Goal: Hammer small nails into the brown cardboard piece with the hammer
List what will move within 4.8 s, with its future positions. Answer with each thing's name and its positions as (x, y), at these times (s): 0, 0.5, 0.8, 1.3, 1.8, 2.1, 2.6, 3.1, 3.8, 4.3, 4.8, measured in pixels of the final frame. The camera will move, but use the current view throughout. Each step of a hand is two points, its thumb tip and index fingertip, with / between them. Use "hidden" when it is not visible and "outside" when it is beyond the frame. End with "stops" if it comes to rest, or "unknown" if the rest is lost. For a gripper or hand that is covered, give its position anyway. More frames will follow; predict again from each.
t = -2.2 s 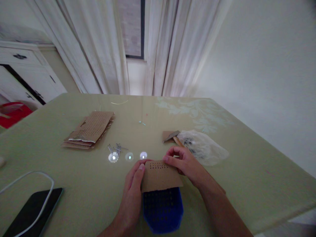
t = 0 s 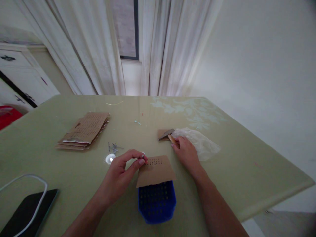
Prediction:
wooden-handled hammer: (175, 143) (175, 143) (175, 143) (177, 143) (171, 160) (167, 161) (167, 162) (171, 162) (165, 163) (180, 153) (185, 154)
left hand: (143, 158)/(146, 161) (143, 159)/(147, 163) (142, 159)/(146, 163) (144, 161)/(148, 166) (145, 162)/(148, 166) (145, 162)/(148, 166) (145, 163)/(148, 168) (150, 175)/(152, 157) (150, 176)/(155, 158) (131, 151)/(132, 147) (106, 147)/(105, 151)
right hand: (174, 144)/(174, 142) (174, 144)/(173, 142) (175, 144)/(174, 143) (177, 142)/(177, 151) (172, 161)/(170, 166) (169, 161)/(169, 166) (169, 163)/(170, 171) (174, 164)/(173, 169) (166, 167)/(166, 173) (170, 136)/(164, 136) (176, 138)/(170, 137)

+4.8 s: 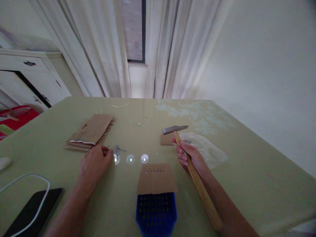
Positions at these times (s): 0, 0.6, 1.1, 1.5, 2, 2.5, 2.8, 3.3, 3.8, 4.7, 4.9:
wooden-handled hammer: (189, 161) (188, 164) (188, 164) (188, 164) (189, 164) (185, 167) (176, 179) (181, 179) (174, 189) (169, 185) (175, 175)
small steel nail: (112, 151) (130, 149) (150, 166) (150, 168) (151, 169) (152, 169) (152, 170) (152, 170) (151, 173) hidden hidden
left hand: (110, 149)/(109, 153) (129, 148)/(131, 148) (148, 165)/(151, 167) (148, 166)/(151, 171) (148, 167)/(151, 171) (149, 167)/(152, 172) (150, 169)/(152, 174) (150, 170)/(153, 176) (149, 172)/(153, 178) (153, 181)/(155, 168) (153, 182)/(153, 165)
right hand: (179, 143)/(173, 141) (179, 145)/(172, 143) (179, 145)/(171, 145) (178, 145)/(170, 145) (179, 146)/(171, 146) (178, 170)/(187, 188) (173, 185)/(171, 193) (174, 190)/(170, 193) (169, 194)/(175, 210) (165, 193)/(164, 200) (168, 176)/(175, 197)

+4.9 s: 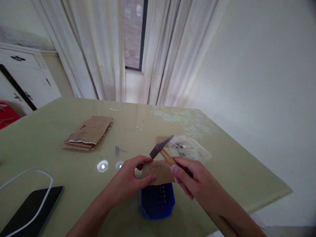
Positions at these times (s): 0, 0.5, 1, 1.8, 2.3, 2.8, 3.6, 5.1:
wooden-handled hammer: (174, 165) (183, 160) (182, 160) (181, 162) (181, 162) (188, 162) (180, 173) (188, 169)
small steel nail: hidden hidden (105, 153) (156, 163) (156, 164) (157, 164) (155, 166) (154, 163)
left hand: (153, 175)/(153, 161) (112, 150)/(104, 152) (103, 153)/(105, 154) (152, 161)/(154, 163) (151, 162)/(153, 163) (152, 163)/(154, 165) stops
right hand: (169, 165)/(175, 181) (174, 140)/(170, 138) (173, 140)/(170, 138) (172, 141)/(168, 140) (171, 142)/(167, 142) (182, 157)/(186, 173) (174, 176)/(179, 194) (173, 164)/(174, 160)

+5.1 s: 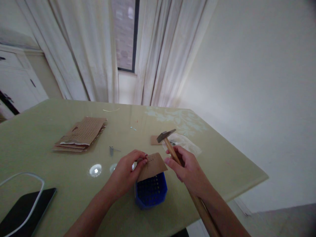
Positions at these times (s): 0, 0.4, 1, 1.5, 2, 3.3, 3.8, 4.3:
wooden-handled hammer: (178, 162) (173, 167) (173, 172) (170, 170) (169, 169) (167, 159) (171, 158) (168, 162)
small steel nail: (147, 158) (140, 150) (137, 149) (133, 150) (142, 158) (146, 159) (147, 158) (146, 161)
left hand: (146, 159)/(148, 162) (143, 153)/(145, 158) (141, 150)/(142, 156) (139, 151)/(140, 155) (142, 156)/(143, 157) (143, 159)/(148, 162) (144, 160)/(147, 159) (145, 163)/(148, 158)
right hand: (164, 158)/(166, 155) (157, 157)/(162, 156) (156, 157)/(162, 157) (154, 160)/(160, 160) (154, 159)/(160, 158) (160, 161)/(168, 171) (162, 159)/(169, 171) (161, 163)/(168, 175)

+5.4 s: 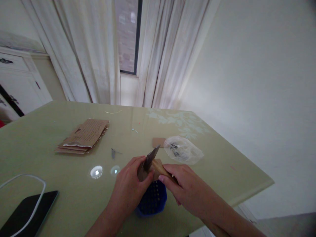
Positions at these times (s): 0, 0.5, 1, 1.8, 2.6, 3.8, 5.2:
wooden-handled hammer: (166, 175) (180, 160) (176, 162) (174, 164) (174, 164) (173, 164) (169, 162)
small steel nail: hidden hidden (123, 150) (119, 151) (143, 152) (151, 162) (151, 161)
left hand: (151, 169)/(150, 160) (152, 166)/(142, 152) (149, 160)/(149, 164) (113, 151)/(115, 148) (141, 155)/(140, 152) (147, 158)/(149, 161) (149, 160)/(151, 164)
right hand: (159, 176)/(165, 187) (167, 138)/(162, 141) (165, 143)/(161, 144) (163, 144)/(159, 145) (164, 144)/(160, 146) (163, 144)/(159, 145) (163, 164)/(170, 179)

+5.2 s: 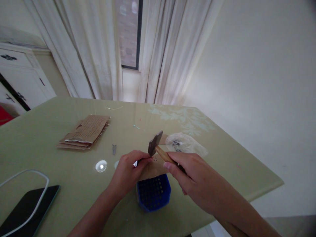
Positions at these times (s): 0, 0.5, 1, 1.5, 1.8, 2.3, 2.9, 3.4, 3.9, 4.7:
wooden-handled hammer: (170, 161) (174, 162) (171, 165) (167, 168) (165, 169) (178, 158) (180, 159) (178, 161) stops
small steel nail: hidden hidden hidden hidden hidden (113, 149) (113, 149) (116, 146) (150, 158) (152, 159)
left hand: (149, 157)/(151, 161) (149, 158)/(152, 162) (149, 159)/(153, 160) (153, 169)/(153, 159) (153, 169)/(152, 158) (151, 165)/(148, 153) (114, 149)/(112, 152) (115, 147)/(114, 151) (148, 155)/(149, 158) (149, 156)/(152, 158)
right hand: (164, 163)/(170, 179) (166, 163)/(173, 180) (165, 166)/(173, 181) (163, 170)/(168, 183) (162, 170)/(165, 183) (166, 142)/(166, 150) (169, 140)/(164, 139) (167, 142)/(163, 142) stops

